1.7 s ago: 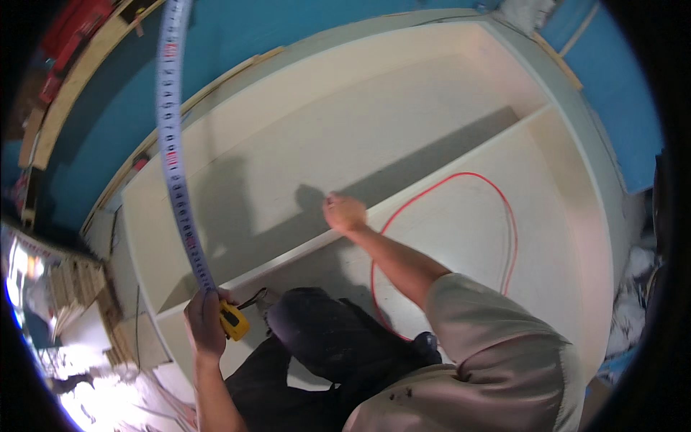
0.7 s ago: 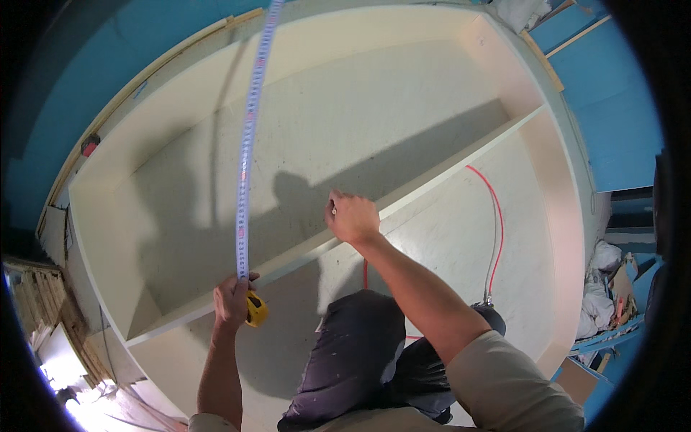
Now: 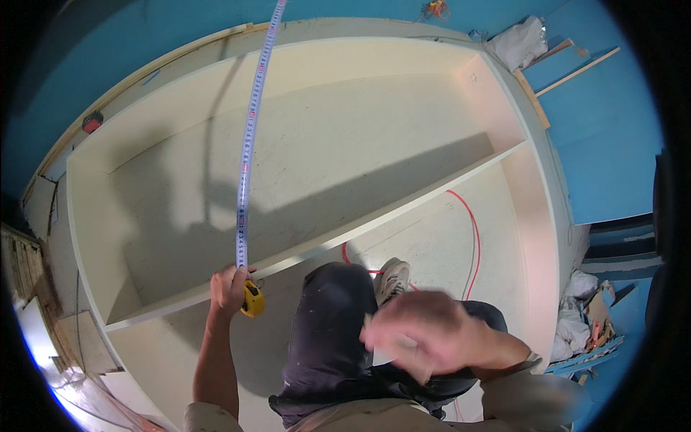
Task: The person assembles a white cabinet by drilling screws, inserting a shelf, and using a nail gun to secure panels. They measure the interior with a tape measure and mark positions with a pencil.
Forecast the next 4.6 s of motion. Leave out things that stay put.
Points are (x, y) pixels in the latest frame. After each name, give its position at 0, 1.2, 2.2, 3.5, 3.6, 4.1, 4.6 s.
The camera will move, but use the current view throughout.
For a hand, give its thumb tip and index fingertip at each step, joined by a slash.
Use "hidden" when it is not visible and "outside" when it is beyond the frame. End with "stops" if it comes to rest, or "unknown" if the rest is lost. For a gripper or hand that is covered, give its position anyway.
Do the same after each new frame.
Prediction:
yellow tape measure: (250, 298) (235, 293) (235, 292) (204, 300) (236, 297) (270, 280) (269, 275)
pencil: (402, 341) hidden hidden hidden hidden (435, 297) (401, 293)
left hand: (240, 270)/(247, 277) (221, 265)/(228, 276) (223, 264)/(230, 274) (196, 280)/(198, 286) (221, 277)/(225, 280) (254, 259)/(253, 263) (256, 252)/(255, 258)
right hand: (383, 342)/(373, 328) (477, 390)/(461, 376) (486, 380)/(471, 371) (446, 399)/(443, 378) (438, 385)/(433, 374) (427, 308)/(424, 303) (397, 299)/(389, 290)

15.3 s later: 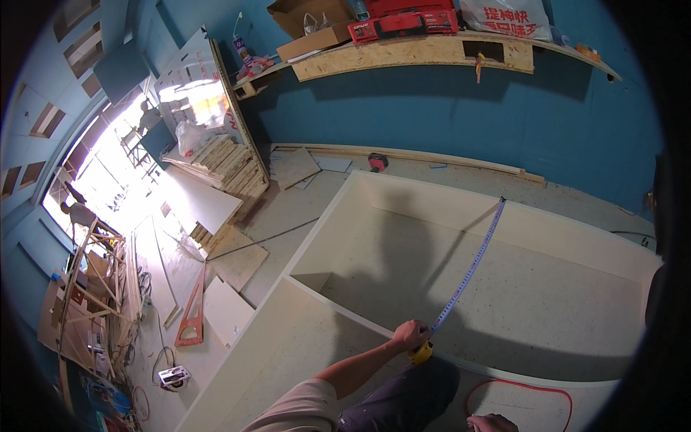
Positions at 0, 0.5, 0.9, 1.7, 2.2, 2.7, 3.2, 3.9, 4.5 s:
yellow tape measure: (421, 352) (421, 352) (422, 353) (398, 336) (459, 363) (474, 401) (478, 396) stops
pencil: hidden hidden hidden hidden hidden (527, 396) (540, 397) (583, 395) (571, 395)
left hand: (429, 333)/(425, 334) (429, 333)/(425, 334) (430, 334)/(426, 335) (409, 319)/(404, 324) (475, 350)/(471, 355) (495, 392)/(490, 398) (495, 389)/(489, 392) (483, 385)/(470, 390) (484, 384)/(472, 387)
right hand: outside/(474, 418) outside/(473, 418) outside/(475, 420) outside outside (527, 397)/(520, 393) (545, 388)/(534, 393) (587, 385)/(580, 388) (574, 384)/(567, 387)

